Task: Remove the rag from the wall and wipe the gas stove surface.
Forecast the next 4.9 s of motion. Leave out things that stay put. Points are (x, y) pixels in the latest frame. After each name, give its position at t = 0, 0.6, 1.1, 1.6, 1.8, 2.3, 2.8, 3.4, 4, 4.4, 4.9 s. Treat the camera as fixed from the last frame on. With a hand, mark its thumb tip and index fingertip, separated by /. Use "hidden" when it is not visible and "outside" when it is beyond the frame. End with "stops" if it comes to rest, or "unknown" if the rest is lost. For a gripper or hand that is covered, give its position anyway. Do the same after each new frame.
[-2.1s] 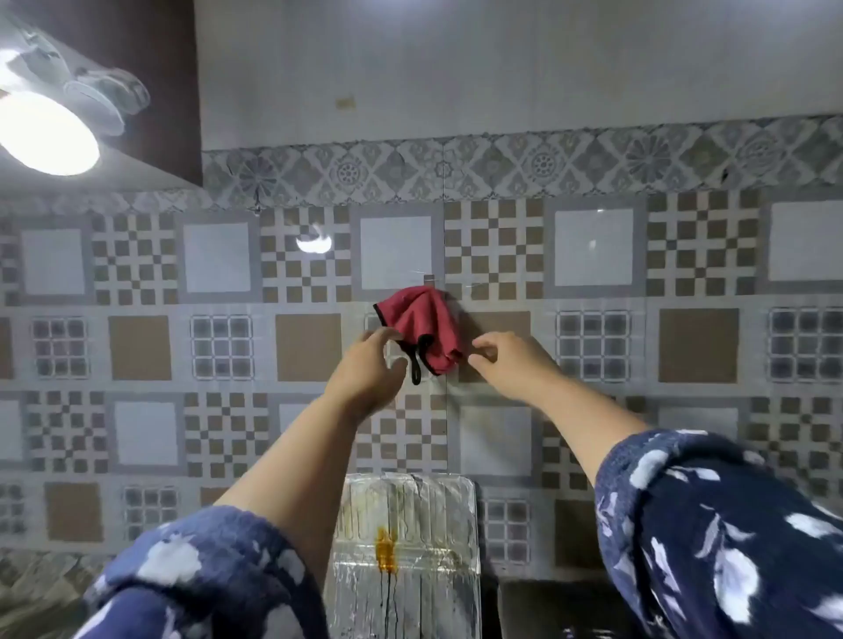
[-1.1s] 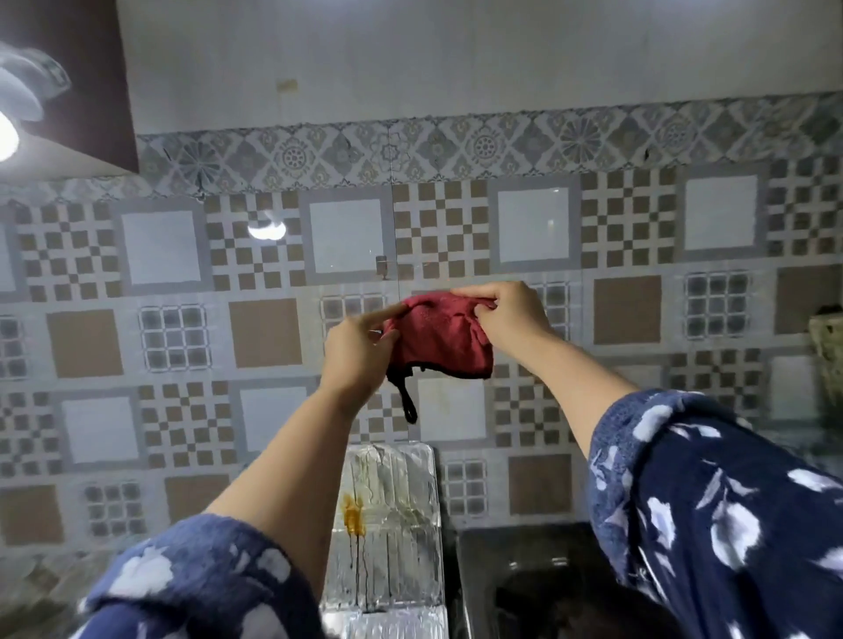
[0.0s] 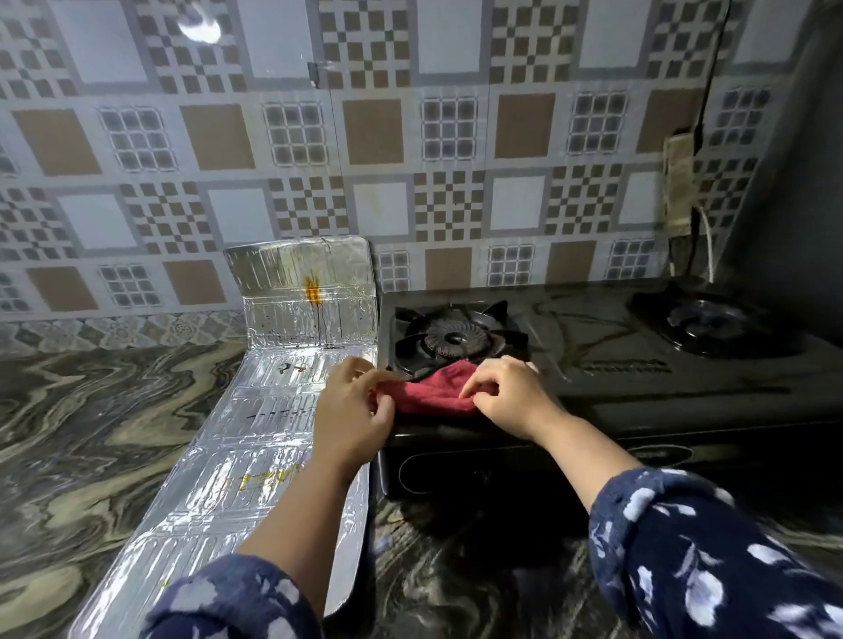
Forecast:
red rag with black trim: (435, 393) (418, 410) (443, 402) (434, 424) (433, 423) (463, 423) (553, 414) (591, 408) (631, 405) (690, 396) (756, 408)
left hand: (386, 393)/(397, 380) (379, 410)/(373, 370) (380, 413)/(378, 377) (379, 414)/(379, 376) (379, 414)/(377, 377) (397, 399)/(405, 386) (444, 381)/(456, 381) (520, 365)/(526, 364) (577, 370)/(586, 367) (637, 368)/(656, 364) (709, 368)/(725, 364)
right hand: (476, 396)/(458, 399) (407, 393)/(393, 368) (414, 398)/(412, 366) (401, 406)/(389, 383) (394, 404)/(389, 377) (436, 401)/(445, 375) (526, 386)/(534, 363) (560, 389)/(555, 363) (598, 383)/(585, 361) (663, 366)/(657, 348) (730, 380)/(724, 360)

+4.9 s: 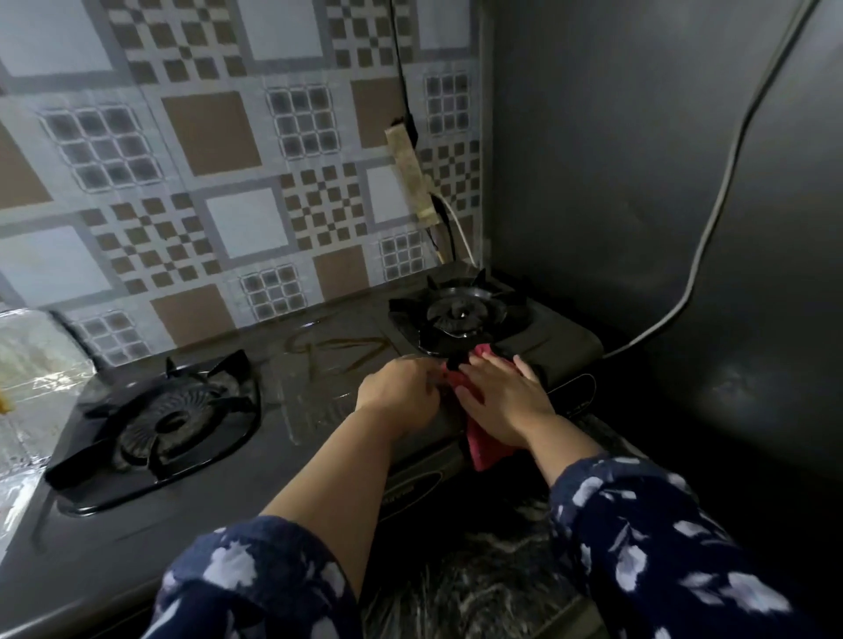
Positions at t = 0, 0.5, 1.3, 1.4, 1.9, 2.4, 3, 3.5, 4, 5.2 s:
red rag with black trim: (483, 406) (546, 359) (454, 420) (440, 424) (396, 402) (363, 341) (350, 328) (343, 342) (365, 306) (417, 279)
left hand: (427, 384)/(448, 370) (439, 369)/(454, 361) (391, 389)/(409, 379) (373, 395)/(389, 384) (322, 375)/(342, 365) (287, 330)/(304, 322) (283, 319)/(299, 312) (292, 320)/(305, 312) (306, 306)/(317, 296) (336, 287)/(349, 274)
right hand: (458, 383)/(460, 358) (525, 331)/(539, 313) (414, 398)/(412, 377) (400, 407)/(394, 379) (350, 390)/(346, 361) (326, 330)/(328, 314) (319, 313)/(315, 302) (314, 351)/(313, 325) (333, 303)/(358, 282) (402, 283)/(428, 262)

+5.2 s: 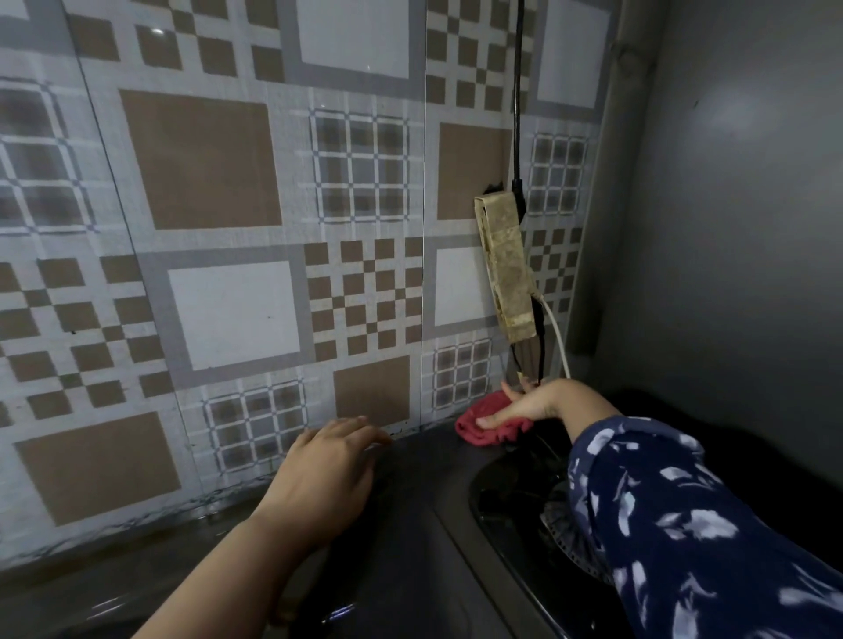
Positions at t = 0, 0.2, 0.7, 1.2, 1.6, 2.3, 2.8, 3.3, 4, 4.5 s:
red rag with black trim: (493, 419) (470, 423) (379, 495) (394, 598) (289, 570) outside outside (264, 560) (122, 587) (8, 614)
left hand: (379, 448)/(402, 420) (369, 446)/(393, 417) (295, 483)/(314, 443) (249, 554)/(270, 499) (169, 538)/(192, 491) outside outside outside outside outside
right hand: (476, 429)/(504, 388) (438, 434)/(494, 402) (334, 521)/(365, 453) (298, 601)/(337, 511) (222, 559)/(223, 517) outside outside/(186, 600) (202, 561)/(207, 505) (28, 595)/(28, 547) outside

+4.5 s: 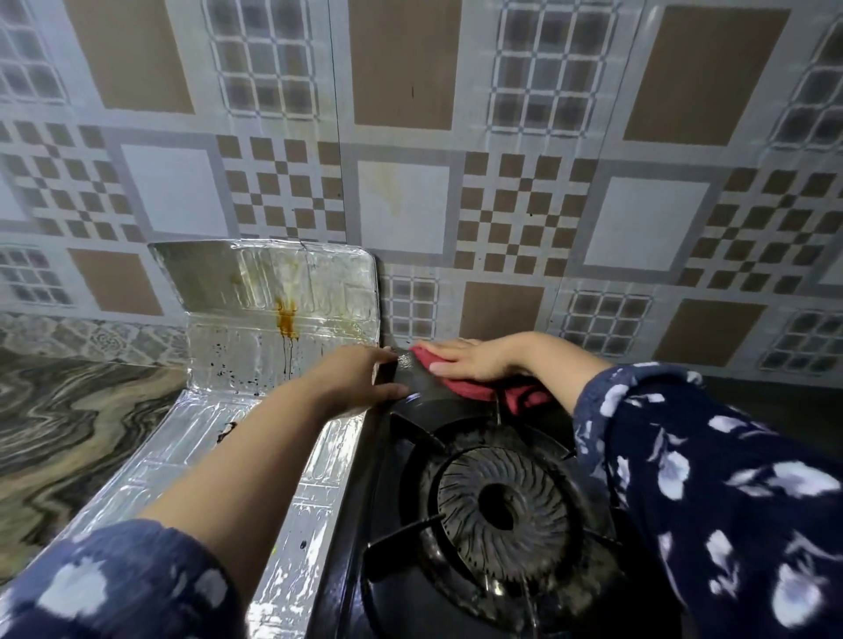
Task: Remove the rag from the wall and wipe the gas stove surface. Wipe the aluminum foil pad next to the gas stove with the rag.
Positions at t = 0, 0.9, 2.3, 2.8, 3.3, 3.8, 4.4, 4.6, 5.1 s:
red rag with black trim: (477, 379) (467, 365) outside outside outside outside outside outside outside
left hand: (408, 390)/(400, 348) (408, 395)/(399, 348) (565, 576)/(555, 479) outside/(416, 622) outside outside outside outside outside
right hand: (430, 370)/(421, 343) (432, 349)/(429, 349) outside/(707, 624) outside outside outside outside outside/(3, 634) outside

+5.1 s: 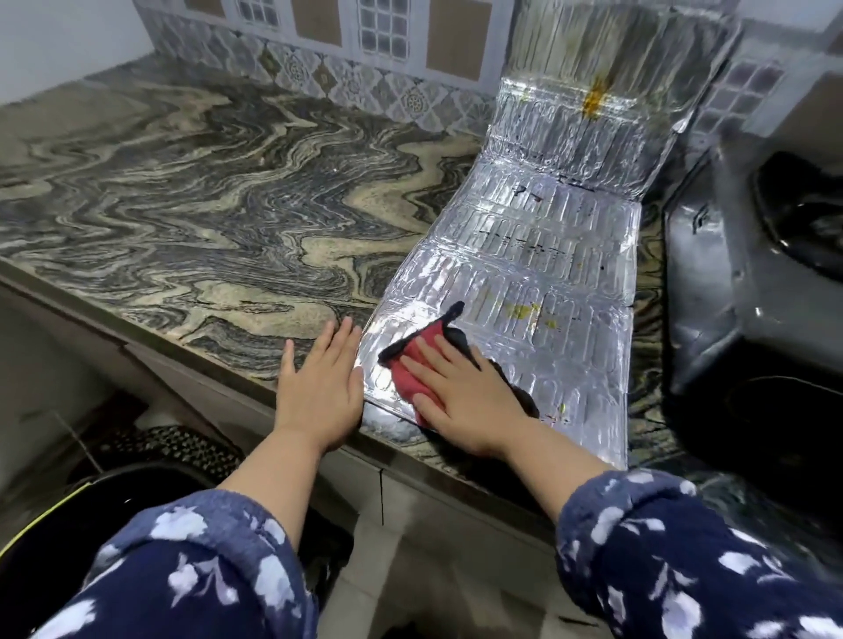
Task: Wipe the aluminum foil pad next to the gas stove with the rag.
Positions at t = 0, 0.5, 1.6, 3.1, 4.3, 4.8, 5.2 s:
red rag with black trim: (435, 372) (509, 282) (573, 307) (449, 314) (464, 312) (514, 257) (521, 267)
ribbed aluminum foil pad: (548, 219) (548, 219) (548, 219) (531, 264) (527, 277) (523, 288) (522, 281)
left hand: (357, 366)/(356, 323) (359, 363)/(358, 326) (359, 365)/(355, 329) (404, 308)/(398, 269) (403, 324)/(394, 278) (433, 291)/(423, 255) (427, 292)/(420, 258)
right hand: (412, 392)/(400, 351) (486, 289)/(491, 263) (547, 308)/(552, 281) (413, 315)/(405, 283) (435, 330)/(430, 292) (483, 264)/(495, 240) (489, 272)/(502, 247)

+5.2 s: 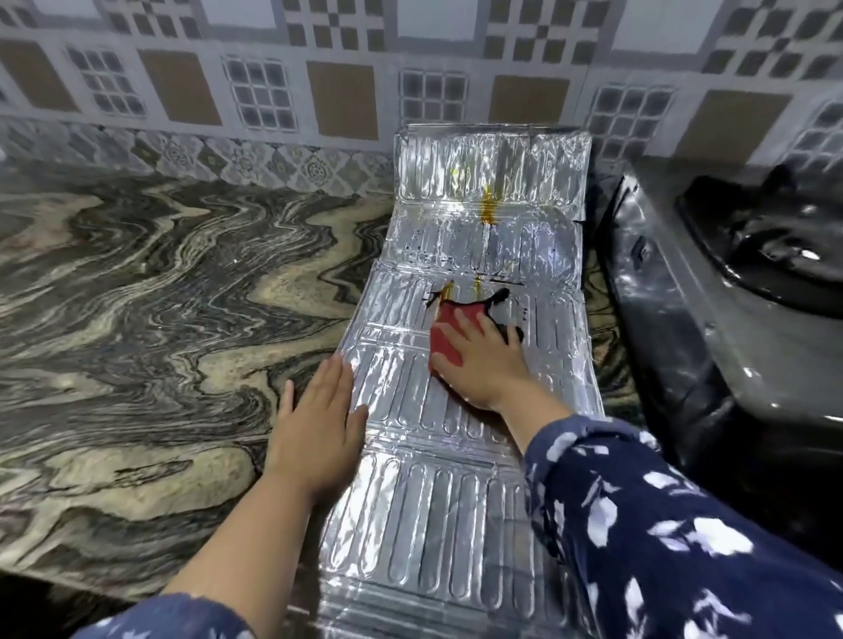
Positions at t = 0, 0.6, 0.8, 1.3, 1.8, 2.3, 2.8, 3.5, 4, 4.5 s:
red rag with black trim: (466, 337) (539, 336) (530, 309) (500, 370) (532, 394) (524, 391) (506, 407) (484, 377) (465, 336) (461, 295)
left hand: (361, 403)/(348, 355) (359, 408)/(344, 361) (359, 405)/(345, 358) (357, 411)/(345, 363) (380, 371)/(357, 332) (393, 368)/(366, 327) (391, 391)/(369, 342) (392, 390)/(370, 343) (379, 334)/(357, 299) (375, 332)/(356, 294)
right hand: (432, 353)/(440, 317) (501, 345)/(515, 314) (498, 309)/(511, 284) (462, 387)/(472, 346) (493, 390)/(496, 351) (479, 400)/(497, 346) (469, 443)/(464, 387) (435, 363)/(445, 320) (426, 340)/(420, 300) (422, 283)/(445, 256)

